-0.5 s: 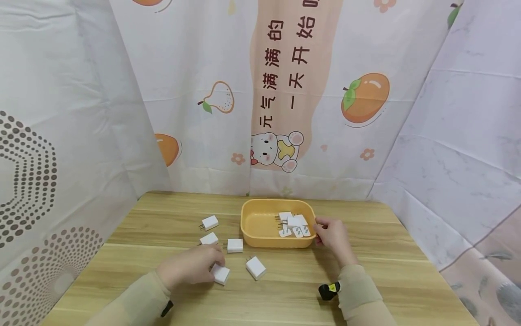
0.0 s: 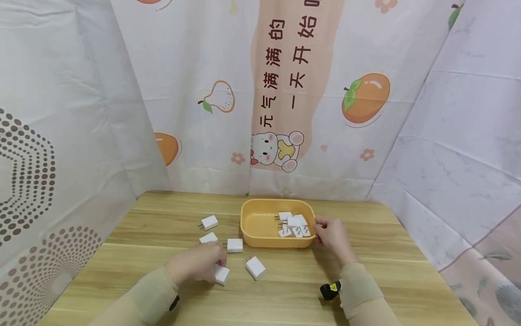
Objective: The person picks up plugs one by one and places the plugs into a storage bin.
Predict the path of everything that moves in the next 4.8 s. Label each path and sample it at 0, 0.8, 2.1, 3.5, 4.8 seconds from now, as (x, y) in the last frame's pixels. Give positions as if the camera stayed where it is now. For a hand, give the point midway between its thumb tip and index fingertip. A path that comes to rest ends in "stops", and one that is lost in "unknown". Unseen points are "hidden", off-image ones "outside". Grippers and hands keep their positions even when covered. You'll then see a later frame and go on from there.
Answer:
white charger plug: (221, 274) (222, 274) (228, 256) (243, 231) (268, 219)
left hand: (219, 278) (219, 280) (232, 260) (249, 235) (273, 224)

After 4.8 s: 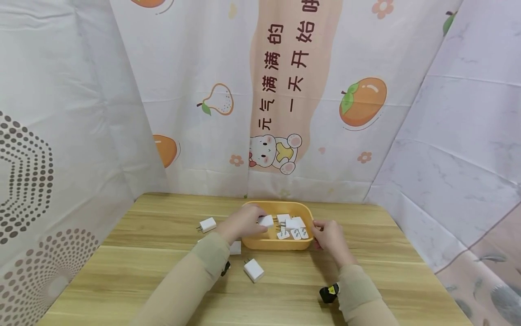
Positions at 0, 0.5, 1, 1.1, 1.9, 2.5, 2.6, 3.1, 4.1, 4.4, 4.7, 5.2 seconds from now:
white charger plug: (266, 221) (267, 223) (268, 230) (266, 234) stops
left hand: (272, 226) (272, 228) (272, 233) (271, 232) (274, 231) (270, 226) (268, 225) (254, 220) (217, 213) (215, 214) (214, 214) (212, 218)

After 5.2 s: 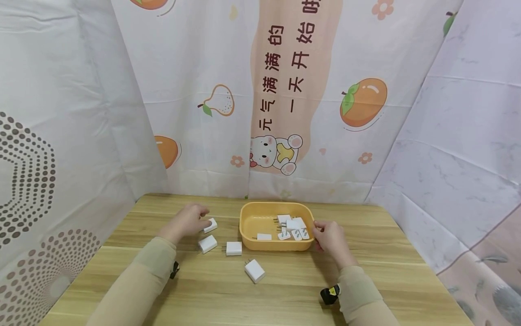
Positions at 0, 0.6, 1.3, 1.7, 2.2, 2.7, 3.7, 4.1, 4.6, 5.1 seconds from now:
white charger plug: (211, 225) (212, 224) (212, 224) (213, 224) (212, 223) (213, 224) (212, 212) (216, 208) (222, 209) (227, 208)
left hand: (213, 219) (213, 224) (210, 230) (209, 231) (209, 230) (209, 230) (215, 220) (220, 212) (226, 213) (231, 212)

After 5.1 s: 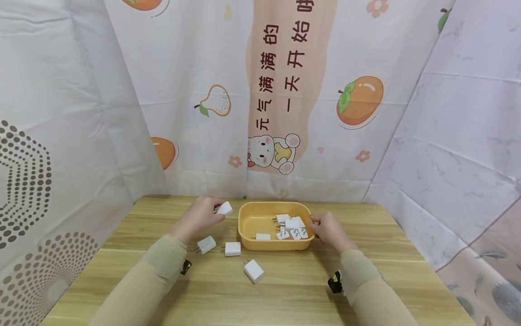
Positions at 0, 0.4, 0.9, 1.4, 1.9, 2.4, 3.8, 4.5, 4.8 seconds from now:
white charger plug: (225, 208) (233, 209) (245, 211) (253, 214) (254, 215) (255, 217) (256, 223) (255, 229) (252, 230)
left hand: (229, 213) (238, 213) (249, 216) (256, 219) (258, 219) (258, 221) (257, 230) (257, 227) (257, 221)

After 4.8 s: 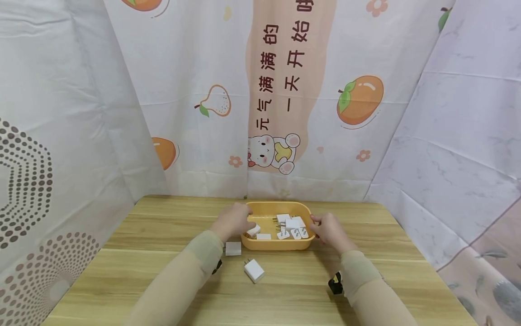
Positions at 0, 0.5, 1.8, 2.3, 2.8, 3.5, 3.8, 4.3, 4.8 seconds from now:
left hand: (257, 221) (247, 218) (224, 218) (218, 229) (209, 247) stops

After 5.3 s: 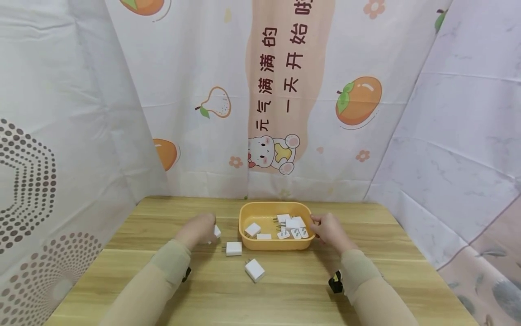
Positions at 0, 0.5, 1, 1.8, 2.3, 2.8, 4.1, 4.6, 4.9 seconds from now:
white charger plug: (216, 233) (220, 212) (219, 210) (233, 208) (246, 207) (260, 210) (266, 221) (270, 228) (269, 228)
left hand: (218, 236) (225, 212) (224, 209) (240, 208) (253, 210) (266, 213) (270, 226) stops

